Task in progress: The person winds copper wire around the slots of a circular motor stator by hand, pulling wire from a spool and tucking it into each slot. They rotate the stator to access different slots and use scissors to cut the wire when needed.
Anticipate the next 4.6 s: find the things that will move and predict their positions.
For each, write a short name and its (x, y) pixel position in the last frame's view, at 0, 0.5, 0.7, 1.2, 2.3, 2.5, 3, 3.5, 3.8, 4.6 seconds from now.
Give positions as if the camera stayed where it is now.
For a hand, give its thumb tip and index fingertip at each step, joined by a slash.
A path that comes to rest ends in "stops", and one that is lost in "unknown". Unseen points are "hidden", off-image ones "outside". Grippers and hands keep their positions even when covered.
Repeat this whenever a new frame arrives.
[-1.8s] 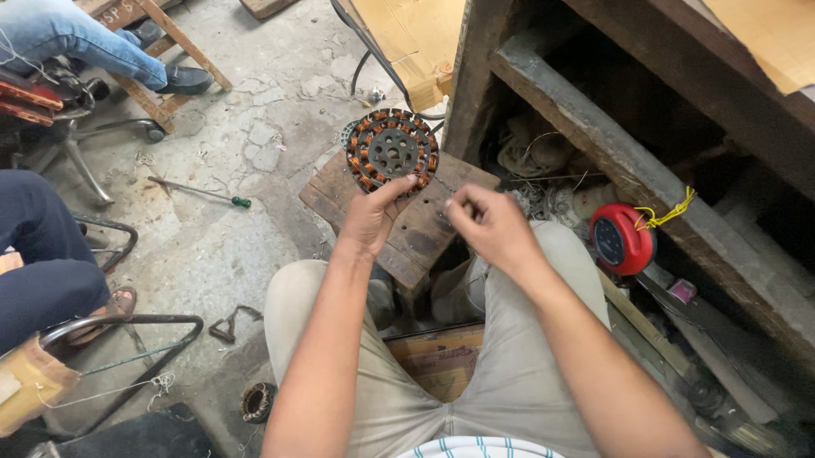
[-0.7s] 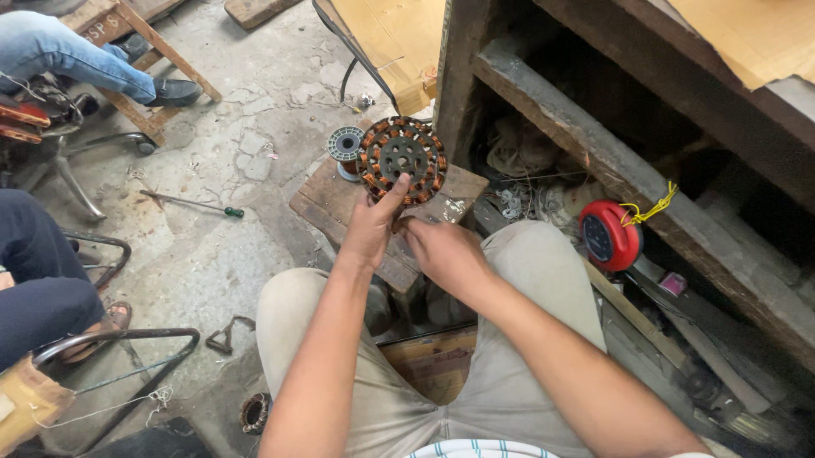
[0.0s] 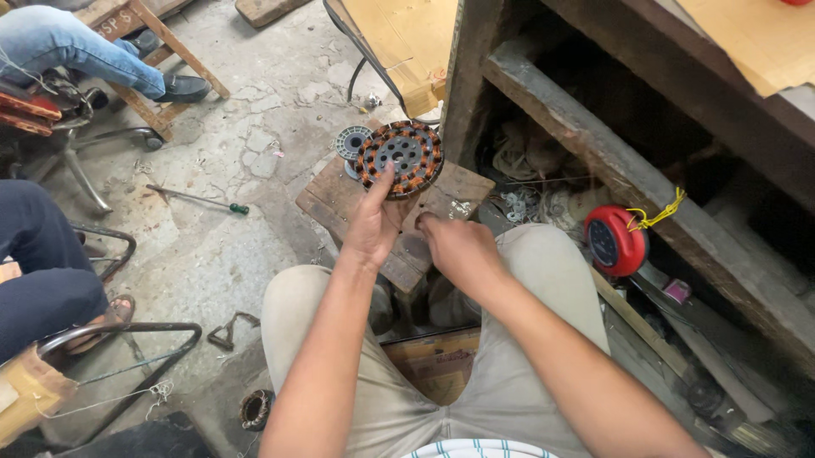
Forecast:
round motor stator with copper windings: (400, 159) (406, 158) (400, 156) (387, 154) (391, 158) (389, 155) (404, 164) (413, 167) (416, 171) (411, 184)
left hand: (389, 169)/(402, 160) (401, 172)/(405, 158) (402, 173)/(401, 160) (370, 162)/(393, 154) (393, 171)/(400, 163) (394, 171)/(397, 165) (397, 187)/(404, 175) (422, 218)/(420, 181) (423, 217)/(422, 187) (424, 216)/(419, 193)
right hand: (426, 231)/(424, 229) (424, 241)/(414, 232) (422, 240)/(417, 236) (422, 232)/(413, 218) (419, 220)/(407, 202) (425, 210)/(409, 201) (457, 190)/(446, 201) (458, 185)/(449, 197) (455, 189)/(447, 198) (452, 194)/(451, 202)

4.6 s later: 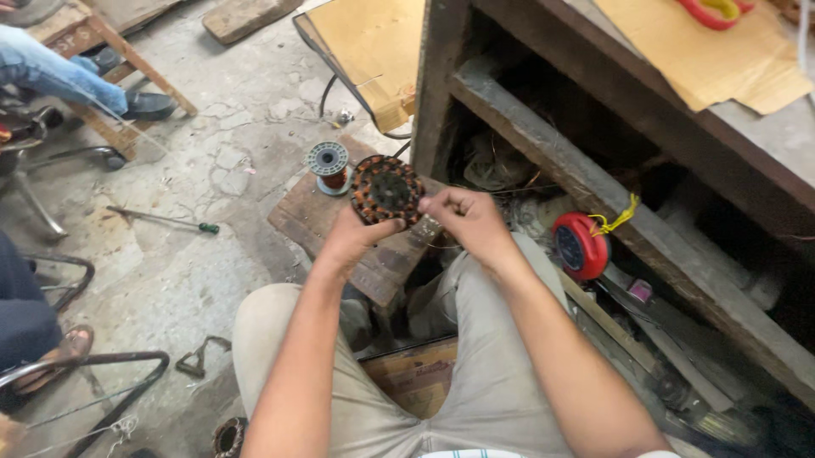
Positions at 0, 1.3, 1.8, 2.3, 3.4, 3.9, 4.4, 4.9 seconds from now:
round motor stator with copper windings: (387, 192) (374, 233) (375, 226) (380, 227) (386, 226) stops
red-handled scissors: (703, 6) (703, 6) (703, 6) outside (676, 74) (445, 293) (431, 279) (421, 271)
left hand: (401, 223)/(395, 200) (390, 253)/(334, 230) (388, 240)/(388, 236) (396, 231)/(395, 231) (400, 220)/(398, 217) (393, 222)/(386, 217) (396, 226)/(389, 220) (401, 222)/(394, 218)
right hand: (427, 200)/(427, 208) (492, 184)/(488, 190) (463, 221)/(464, 178) (733, 5)/outside (645, 86)/(646, 91) (461, 321)/(473, 311) (451, 307)/(454, 300) (440, 294)/(446, 283)

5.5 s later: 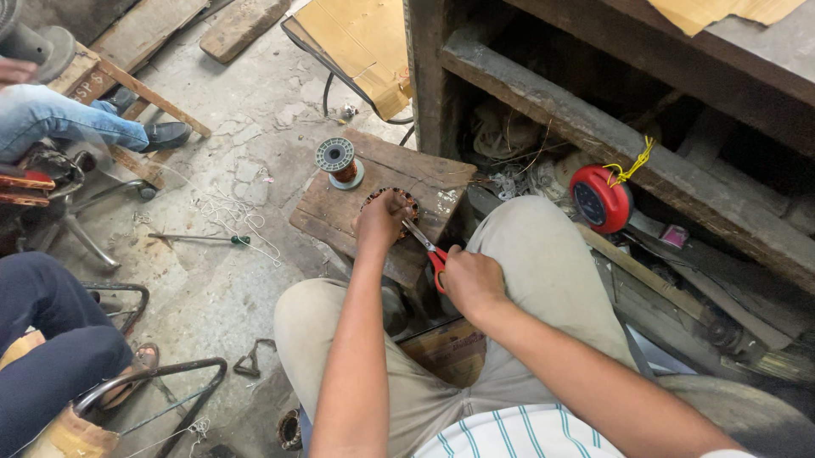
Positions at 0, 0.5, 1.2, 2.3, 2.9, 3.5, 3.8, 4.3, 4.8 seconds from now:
grey spool of copper wire: (340, 163) (340, 163) (340, 163) (340, 163) (340, 163) (340, 163) (340, 163) (338, 155) (326, 130)
red-handled scissors: (434, 253) (434, 252) (435, 251) (428, 263) (450, 277) outside hidden hidden hidden
left hand: (410, 210)/(402, 207) (409, 209)/(403, 207) (409, 209)/(403, 206) (400, 192)/(394, 190) (398, 193)/(393, 184) (421, 211)/(419, 195) (364, 174)/(344, 154) (349, 171)/(325, 125) (342, 155)/(302, 117)
right hand: (447, 271)/(459, 263) (443, 272)/(458, 261) (443, 270)/(460, 259) (442, 279)/(454, 269) (471, 292)/(478, 281) outside unknown

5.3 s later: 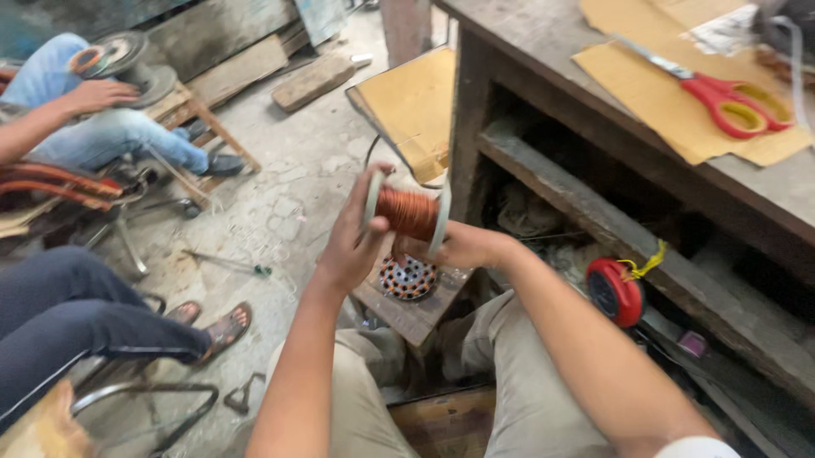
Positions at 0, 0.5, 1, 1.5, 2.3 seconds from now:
grey spool of copper wire: (407, 212) (414, 224) (382, 204) (415, 241) (358, 202)
left hand: (386, 217)/(386, 167) (426, 240)/(383, 185) (340, 198)/(364, 189) (408, 226)/(399, 197) (324, 208)/(332, 197)
right hand: (401, 239)/(404, 251) (429, 185)/(422, 201) (386, 256)/(378, 257) (426, 197)/(425, 214) (387, 243)/(376, 244)

